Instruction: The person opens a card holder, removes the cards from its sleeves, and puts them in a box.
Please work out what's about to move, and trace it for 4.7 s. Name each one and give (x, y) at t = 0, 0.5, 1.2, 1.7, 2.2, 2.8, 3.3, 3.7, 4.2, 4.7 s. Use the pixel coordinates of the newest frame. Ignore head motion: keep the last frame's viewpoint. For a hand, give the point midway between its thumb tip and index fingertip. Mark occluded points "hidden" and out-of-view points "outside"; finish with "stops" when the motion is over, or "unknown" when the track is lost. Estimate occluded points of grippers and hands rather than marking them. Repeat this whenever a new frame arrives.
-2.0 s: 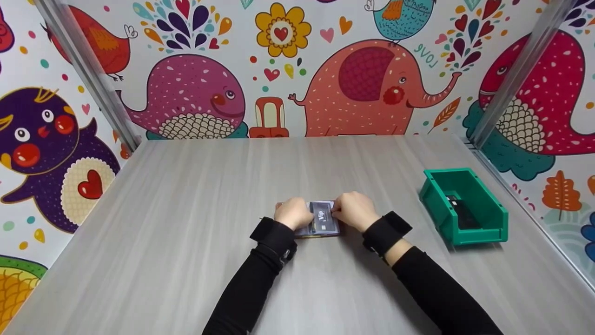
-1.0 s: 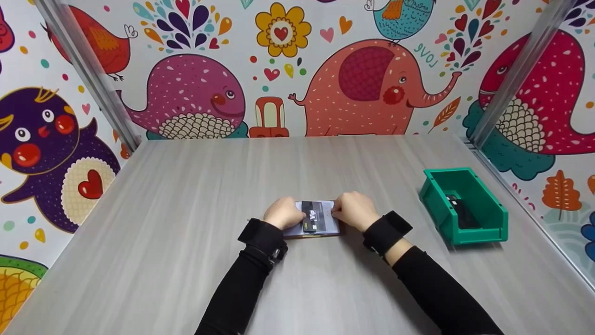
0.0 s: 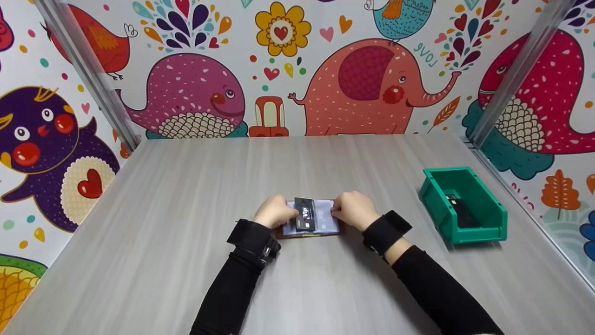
black VIP card: (305, 214) (304, 211) (300, 205) (302, 202) (308, 200) (316, 202) (319, 201) (326, 197) (365, 185) (409, 177)
left hand: (292, 219) (290, 218) (285, 212) (287, 210) (292, 208) (301, 210) (305, 211) (305, 208) (279, 215) (277, 219)
right hand: (332, 217) (332, 218) (332, 217) (335, 211) (332, 204) (327, 207) (329, 207) (336, 202) (374, 189) (421, 180)

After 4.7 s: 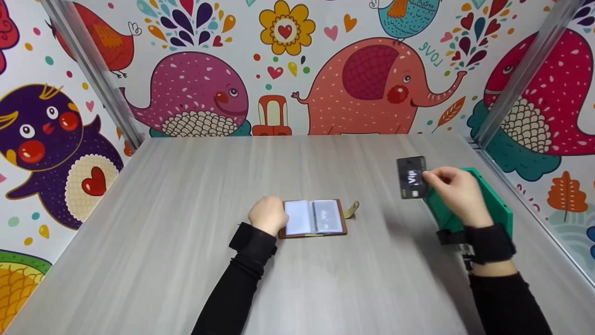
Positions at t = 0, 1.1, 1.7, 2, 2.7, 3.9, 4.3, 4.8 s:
black VIP card: (413, 178) (472, 190) (467, 213) stops
right hand: (425, 181) (486, 194) (488, 193) (478, 188) (421, 183) (345, 202) (337, 207) (335, 209)

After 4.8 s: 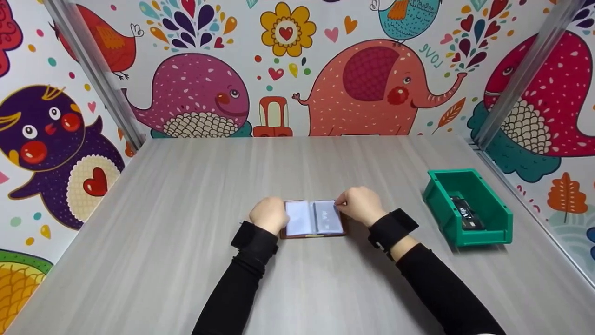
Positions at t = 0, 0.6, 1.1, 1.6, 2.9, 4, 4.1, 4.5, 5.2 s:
right hand: (336, 210) (334, 211) (332, 214) (326, 217) (314, 221) stops

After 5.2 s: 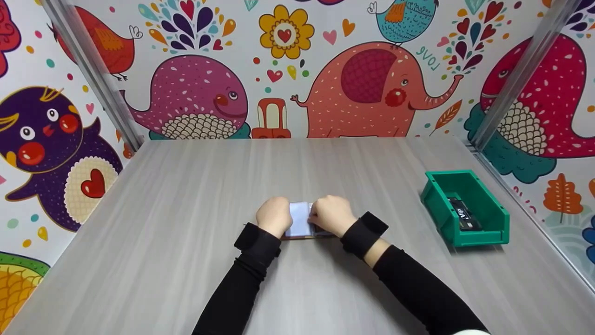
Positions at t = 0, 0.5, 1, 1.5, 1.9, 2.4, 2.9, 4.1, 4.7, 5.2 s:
left hand: (285, 218) (284, 218) (285, 219) (285, 218) (285, 218) (285, 219) (297, 223) (312, 223) (311, 224) (306, 225)
right hand: (311, 224) (316, 210) (332, 205) (333, 208) stops

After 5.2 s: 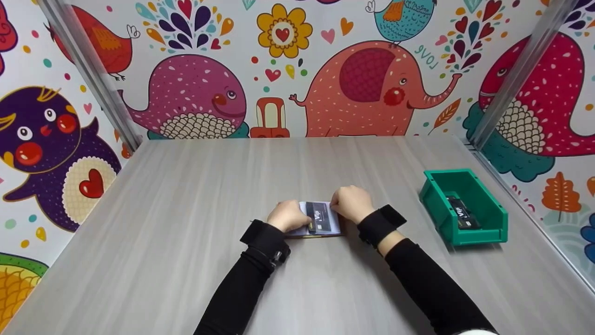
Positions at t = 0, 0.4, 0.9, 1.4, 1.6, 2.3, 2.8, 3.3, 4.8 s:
black VIP card: (318, 217) (313, 216) (309, 216) (305, 216) (302, 214) (303, 201) (312, 196) (318, 197) (358, 181)
left hand: (305, 225) (302, 226) (297, 224) (293, 223) (290, 223) (288, 214) (299, 210) (306, 210) (286, 216)
right hand: (332, 211) (332, 210) (332, 211) (332, 210) (332, 210) (334, 206) (330, 201) (329, 203) (369, 187)

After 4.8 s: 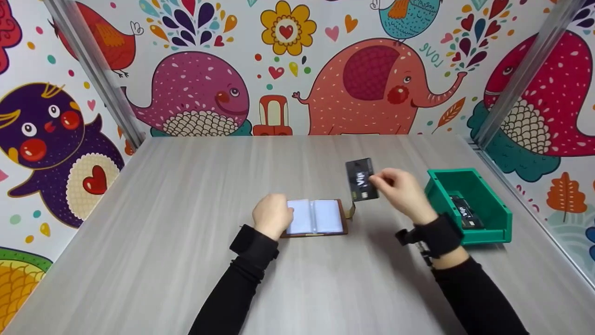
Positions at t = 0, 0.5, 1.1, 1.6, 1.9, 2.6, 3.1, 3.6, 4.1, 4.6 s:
black VIP card: (362, 180) (417, 167) (466, 175) (471, 182) (466, 210) stops
right hand: (372, 186) (427, 173) (477, 179) (484, 188) (486, 184) (445, 177) (393, 185) (353, 202) (338, 209) (336, 211)

